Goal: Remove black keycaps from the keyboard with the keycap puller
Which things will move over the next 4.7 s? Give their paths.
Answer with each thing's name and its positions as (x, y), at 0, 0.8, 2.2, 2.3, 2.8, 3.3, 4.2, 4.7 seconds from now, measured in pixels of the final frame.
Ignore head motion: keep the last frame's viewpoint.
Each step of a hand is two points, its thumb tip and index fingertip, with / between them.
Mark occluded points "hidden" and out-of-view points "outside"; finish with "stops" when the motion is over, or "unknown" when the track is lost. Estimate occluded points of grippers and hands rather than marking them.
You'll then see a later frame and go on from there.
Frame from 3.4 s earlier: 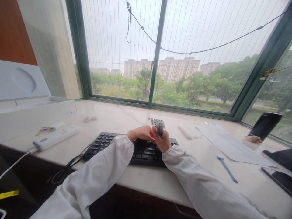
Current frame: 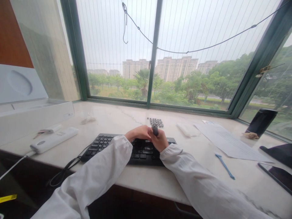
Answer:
dark grey keycap puller: (155, 130) (158, 130) (157, 128) (158, 128) (161, 125) stops
left hand: (152, 141)/(152, 139) (154, 141)/(152, 140) (152, 128)/(153, 126) (153, 127)/(153, 126) (156, 124)/(154, 125) (156, 124)/(155, 126) (157, 128)/(156, 125) (156, 129)/(156, 126)
right hand: (149, 129)/(152, 137) (152, 127)/(154, 135) (158, 130)/(155, 126) (157, 130)/(156, 126) (156, 127)/(156, 126) stops

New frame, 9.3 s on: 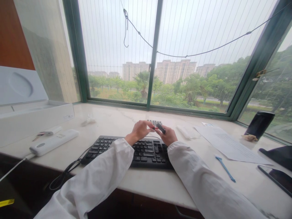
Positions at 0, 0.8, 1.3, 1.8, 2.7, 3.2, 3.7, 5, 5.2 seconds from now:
dark grey keycap puller: (161, 128) (160, 128) (159, 129) (159, 130) (159, 130) (159, 130) (159, 130) (167, 127) (168, 127)
right hand: (156, 130)/(156, 129) (156, 130)/(156, 131) (156, 131)/(156, 133) (155, 132)/(156, 133) (155, 132)/(156, 134) (155, 132)/(156, 134) (155, 133)/(156, 135) (170, 128)/(170, 131) (169, 127)/(170, 131)

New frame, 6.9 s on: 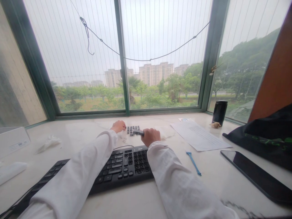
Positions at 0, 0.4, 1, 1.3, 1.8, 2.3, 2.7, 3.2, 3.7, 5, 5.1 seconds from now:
dark grey keycap puller: (139, 133) (138, 133) (138, 134) (138, 134) (138, 134) (138, 133) (152, 123) (149, 126) (142, 129) (139, 133) (139, 133)
left hand: (125, 130)/(125, 128) (125, 130)/(125, 128) (125, 130)/(126, 128) (125, 129)/(126, 128) (125, 130)/(125, 128) (125, 128)/(124, 127) (132, 133)/(132, 134) (135, 144)/(134, 142) (124, 160)/(126, 154) (126, 165)/(127, 158) (126, 165)/(126, 158)
right hand: (142, 131)/(144, 136) (142, 132)/(144, 137) (142, 132)/(144, 136) (142, 132)/(143, 137) (141, 132)/(143, 136) (141, 131)/(143, 136) (145, 119)/(146, 131) (145, 118)/(144, 131) (133, 127)/(139, 139) (130, 134)/(135, 143) (130, 134)/(135, 143)

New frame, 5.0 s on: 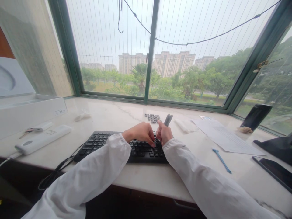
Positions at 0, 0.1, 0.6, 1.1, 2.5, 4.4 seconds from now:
dark grey keycap puller: (167, 121) (167, 121) (170, 122) hidden (151, 132) (150, 133)
left hand: (156, 147)/(154, 141) (156, 147)/(153, 141) (156, 147)/(153, 141) (154, 145)/(153, 141) (150, 139)/(147, 138) unknown

